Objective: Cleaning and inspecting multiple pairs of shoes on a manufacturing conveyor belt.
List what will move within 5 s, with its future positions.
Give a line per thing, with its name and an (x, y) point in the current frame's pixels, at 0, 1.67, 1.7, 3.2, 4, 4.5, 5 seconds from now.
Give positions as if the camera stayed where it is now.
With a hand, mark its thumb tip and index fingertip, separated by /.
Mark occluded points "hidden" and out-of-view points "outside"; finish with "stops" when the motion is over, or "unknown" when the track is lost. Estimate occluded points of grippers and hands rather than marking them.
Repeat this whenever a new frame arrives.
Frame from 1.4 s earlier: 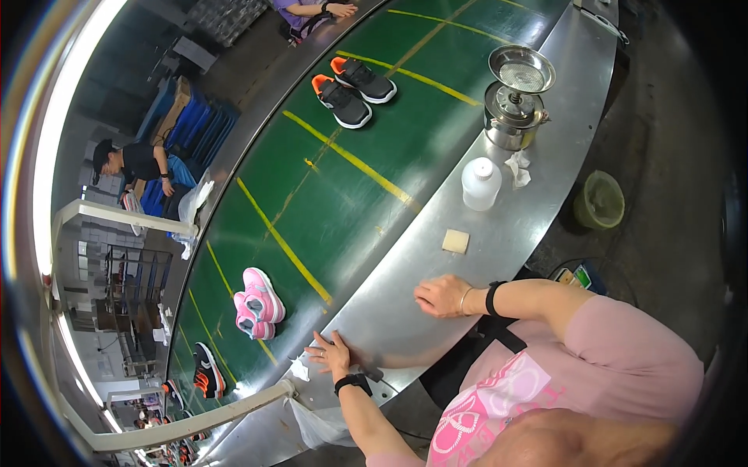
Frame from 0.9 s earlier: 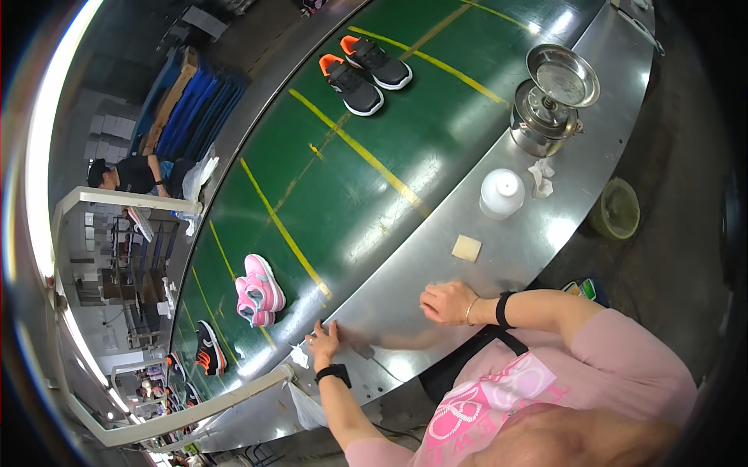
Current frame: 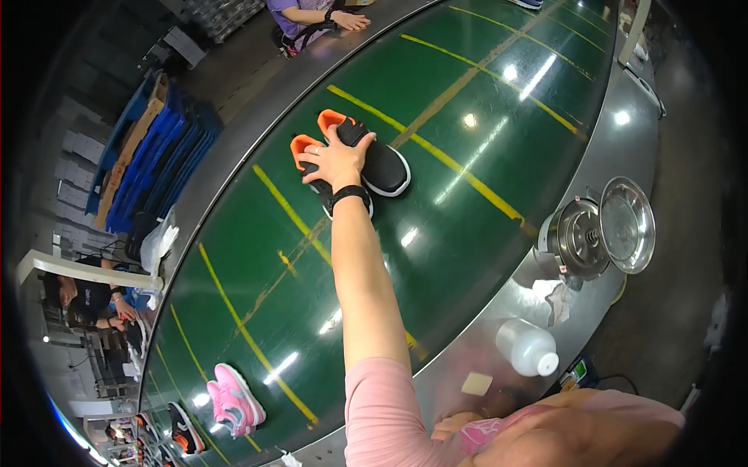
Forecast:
black and orange sneaker: (327, 182) (383, 434) (383, 434) (417, 422) (415, 427) (424, 414) (427, 419)
black and orange sneaker: (372, 156) outside outside (397, 429) (396, 430) (397, 435) (399, 438)
left hand: (375, 138)/(329, 127) outside outside (398, 454)/(403, 437) (398, 455)/(404, 435) (404, 465)/(410, 446) (398, 465)/(404, 450)
right hand: (437, 429)/(440, 426) (437, 415)/(437, 411) (438, 413)/(438, 409) (442, 414)/(427, 410) (443, 420)/(427, 414) (457, 406)/(442, 405) (464, 401)/(447, 401)

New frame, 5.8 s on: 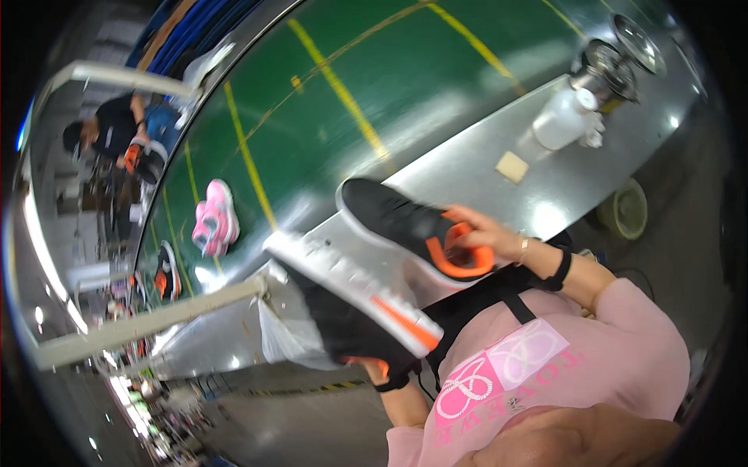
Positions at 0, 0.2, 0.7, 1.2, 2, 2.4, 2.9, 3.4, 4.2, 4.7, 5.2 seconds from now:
black and orange sneaker: (411, 230) (372, 250) (368, 289) stops
black and orange sneaker: (351, 309) (349, 306) (446, 242) (442, 242) (435, 242) (438, 237) (437, 236) (440, 233) (452, 231) (459, 230) (463, 232)
white plastic bottle: (563, 118) (563, 118) (563, 118) (563, 118) (573, 115) (569, 117) (550, 101) (546, 96) (568, 112) stops
small white cloth: (594, 131) (594, 131) (596, 127) (584, 120) (589, 90) (575, 101) (599, 86) (593, 88) (582, 92) (582, 92) (453, 147)
left hand: (372, 296)/(393, 277) (412, 288)/(445, 270) (435, 268)/(438, 249) unknown
right hand: (460, 243)/(437, 214) (432, 281)/(422, 280) (589, 140)/(589, 130) (586, 114)/(583, 109) (578, 111)/(585, 101) (562, 112)/(579, 96) (596, 84)/(593, 82) (585, 92)/(572, 89) (572, 103)/(582, 88) (576, 105)/(579, 95) (464, 156)/(460, 148)

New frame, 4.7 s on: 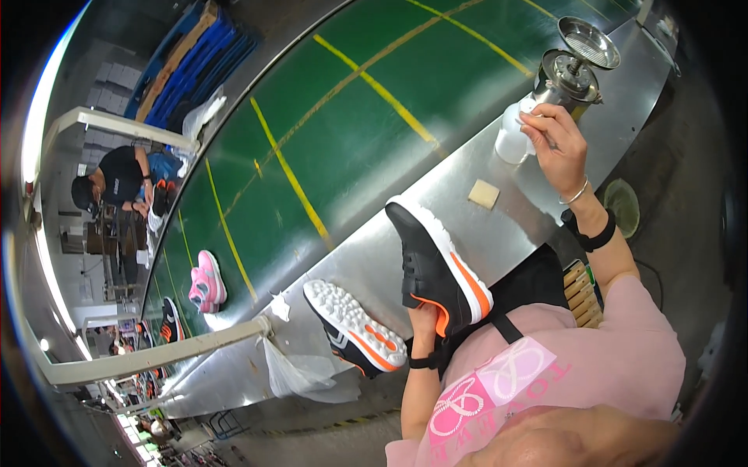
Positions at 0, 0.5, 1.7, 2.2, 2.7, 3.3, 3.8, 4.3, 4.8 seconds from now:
black and orange sneaker: (439, 266) (443, 267) (457, 268) (457, 269) (459, 267) (456, 270) stops
small white cloth: (527, 113) (411, 192) (408, 206) (414, 211) (415, 212) (402, 206) (399, 206) stops
left hand: (431, 297)/(429, 281) (434, 297)/(434, 284) (451, 295)/(442, 278) (453, 296)/(446, 280) (455, 296)/(446, 280) (452, 297)/(446, 281) stops
right hand: (523, 128)/(524, 118) (422, 198)/(418, 192) (413, 208)/(417, 207) (417, 211)/(421, 210) (417, 212)/(426, 213) (408, 207)/(417, 207) stops

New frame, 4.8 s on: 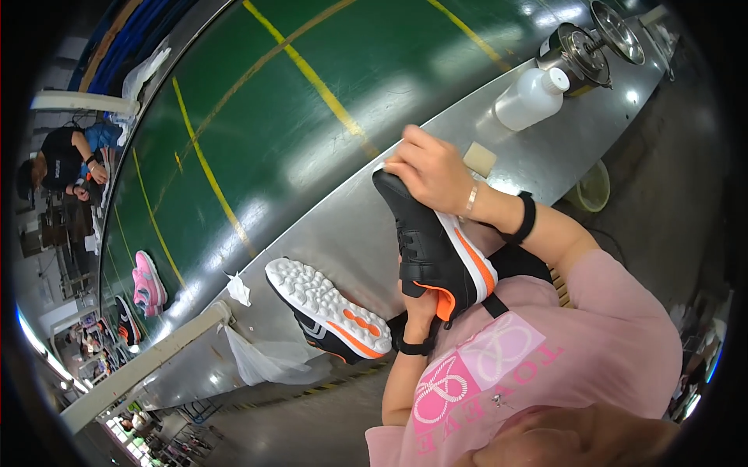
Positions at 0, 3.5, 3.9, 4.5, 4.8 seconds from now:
black and orange sneaker: (436, 244) hidden (436, 249) (456, 225) (460, 227)
small white cloth: (382, 166) hidden (405, 150) (495, 169) (502, 162)
right hand: (395, 167)/(403, 168) (384, 166)/(388, 165) (383, 157)/(387, 160) (490, 152)/(484, 161) (486, 154)/(484, 161)

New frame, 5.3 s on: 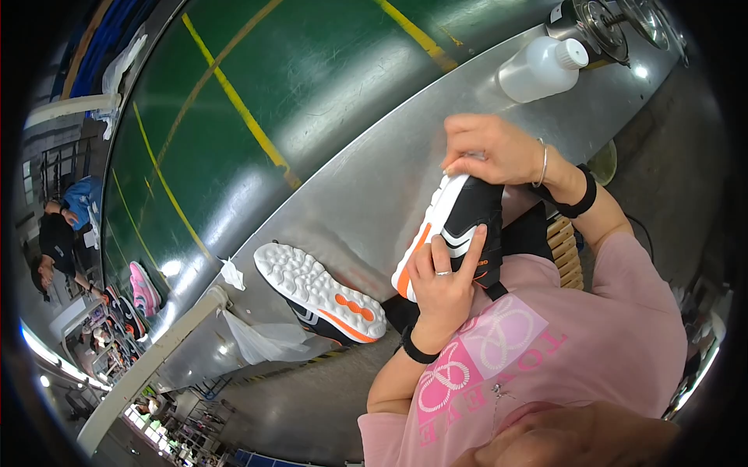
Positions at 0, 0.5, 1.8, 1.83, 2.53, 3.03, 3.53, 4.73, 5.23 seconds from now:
black and orange sneaker: (319, 294) (319, 294) (324, 284) (325, 282) (329, 273) (324, 275) (332, 256) (338, 248) (333, 253)
black and orange sneaker: (458, 228) (455, 244) (392, 200) stops
small white cloth: (467, 160) hidden (480, 180) (480, 181) (471, 180) (470, 184) (469, 184) (596, 72) hidden
left hand: (458, 265)/(483, 229) (464, 262)/(487, 228) (313, 324)/(328, 322) (317, 321)/(330, 319) (348, 302)/(359, 303) (346, 302)/(354, 311) (379, 292)/(382, 296) (387, 285)/(389, 285) (385, 284)/(385, 285)
right hand: (454, 169)/(455, 167) (446, 196)/(449, 186) (473, 183)/(468, 179) (472, 185)/(468, 181) (456, 182)/(455, 181) (455, 181)/(454, 179) (453, 182)/(453, 178) (590, 55)/(586, 44) unknown

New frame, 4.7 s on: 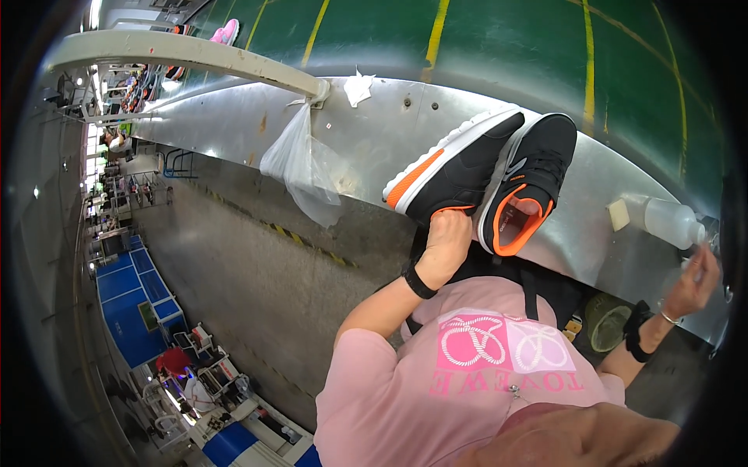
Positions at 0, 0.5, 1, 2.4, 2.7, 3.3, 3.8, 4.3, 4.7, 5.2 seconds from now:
black and orange sneaker: (456, 167) (449, 166) (432, 142) (540, 172) (521, 164) (501, 8) outside stops
black and orange sneaker: (528, 183) (528, 183) (528, 183) (528, 183) (552, 194) (548, 30) outside stops
small white cloth: (690, 262) hidden hidden (710, 253) stops
left hand: (455, 229)/(455, 231) (453, 227)/(451, 228) (447, 206)/(438, 208) (529, 246)/(546, 216) (515, 260)/(532, 225) (539, 78)/(525, 40) (472, 31)/outside (427, 175)/(416, 145) (426, 168)/(417, 144) (424, 166)/(415, 142)

